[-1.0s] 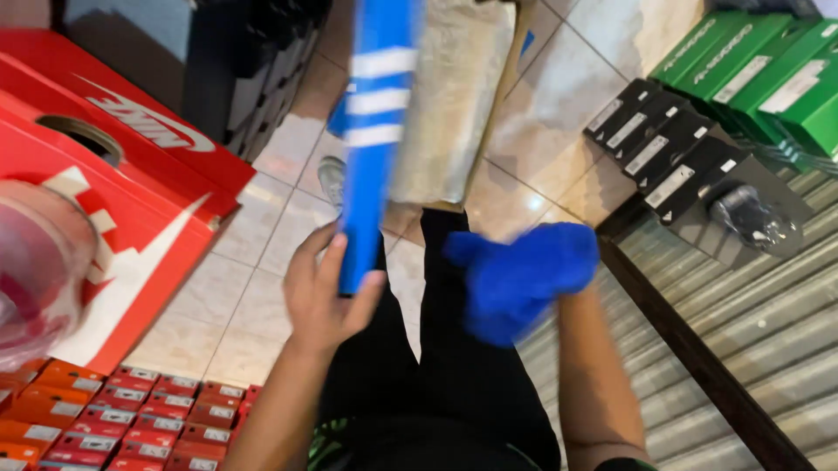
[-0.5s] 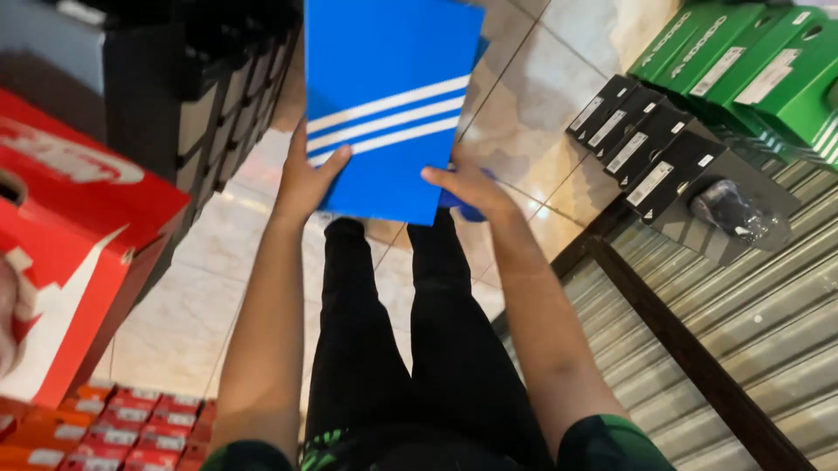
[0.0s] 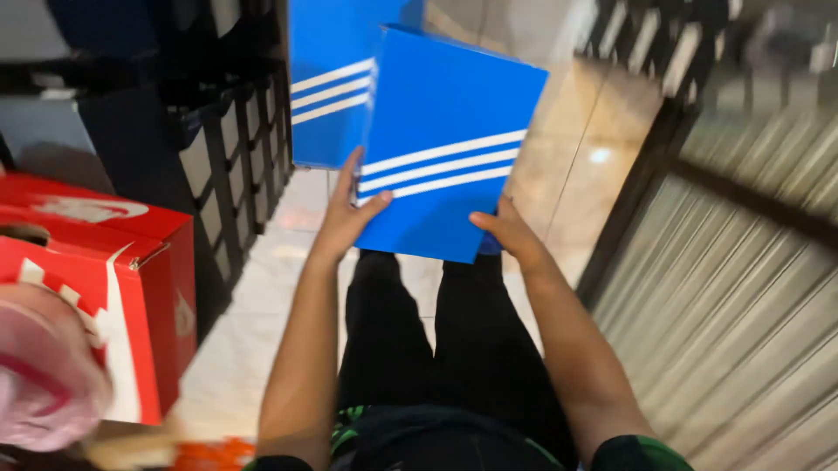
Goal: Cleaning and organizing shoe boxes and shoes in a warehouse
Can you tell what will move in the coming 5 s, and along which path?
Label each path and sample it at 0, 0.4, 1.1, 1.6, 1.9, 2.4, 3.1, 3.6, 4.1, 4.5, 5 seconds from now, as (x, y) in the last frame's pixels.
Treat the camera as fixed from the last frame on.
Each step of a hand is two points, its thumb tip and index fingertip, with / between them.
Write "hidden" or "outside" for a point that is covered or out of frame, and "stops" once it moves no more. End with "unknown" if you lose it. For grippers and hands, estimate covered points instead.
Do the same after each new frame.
blue Adidas shoe box with white stripes: (445, 147) (556, 307) outside (523, 419) (509, 399) (495, 379) (518, 384) (518, 384) hidden hidden hidden
blue cleaning cloth: (490, 243) (498, 365) (477, 448) (467, 393) (456, 366) (459, 355) (460, 386) (479, 367) (420, 172) (317, 96) (293, 37)
blue Adidas shoe box with white stripes: (335, 79) (335, 79) (335, 79) (335, 79) (335, 79) (335, 79) (335, 79) (335, 79) (335, 79) (335, 79) (382, 98)
left hand: (396, 194)/(359, 147) (485, 294)/(472, 234) (527, 423)/(533, 397) (502, 384)/(504, 365) (500, 374)/(503, 361) (488, 346)/(486, 336) (480, 391)/(476, 377) (479, 372)/(480, 362) (329, 202)/(316, 193) (337, 166)/(305, 181) (347, 146)/(312, 175)
right hand: (461, 217)/(468, 179) (509, 344)/(524, 302) (498, 459)/(489, 431) (484, 404)/(476, 384) (470, 377)/(464, 364) (471, 365)/(469, 358) (463, 388)/(457, 376) (461, 373)/(475, 354) (428, 212)/(439, 179) (337, 138)/(308, 101) (286, 81)/(277, 55)

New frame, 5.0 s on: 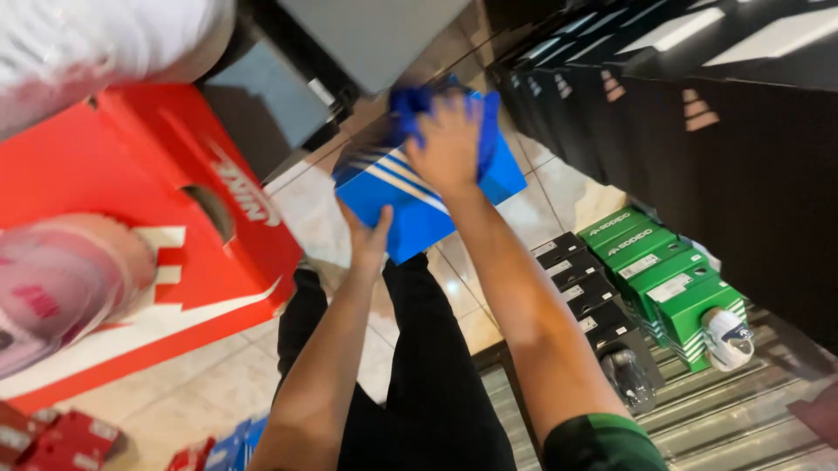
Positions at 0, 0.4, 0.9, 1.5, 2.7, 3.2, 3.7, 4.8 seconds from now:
blue cleaning cloth: (443, 127) (424, 128) (506, 111) (404, 258) (351, 186) (415, 291) (465, 242) (462, 147)
blue Adidas shoe box with white stripes: (427, 183) (437, 178) (436, 179) (431, 171) (443, 170) (442, 178) (443, 180) (473, 187)
left hand: (388, 203)/(338, 190) (390, 198)/(338, 192) (388, 194)/(338, 184) (384, 192)/(331, 179) (359, 204)/(362, 200) (411, 276)/(419, 266) (379, 225)/(348, 207) (365, 235)/(361, 204)
right hand: (408, 141)/(419, 121) (392, 129)/(412, 131) (511, 102)/(504, 104) (396, 260)/(391, 258) (434, 204)/(479, 166) (402, 307)/(431, 254) (498, 240)/(481, 226) (448, 159)/(459, 148)

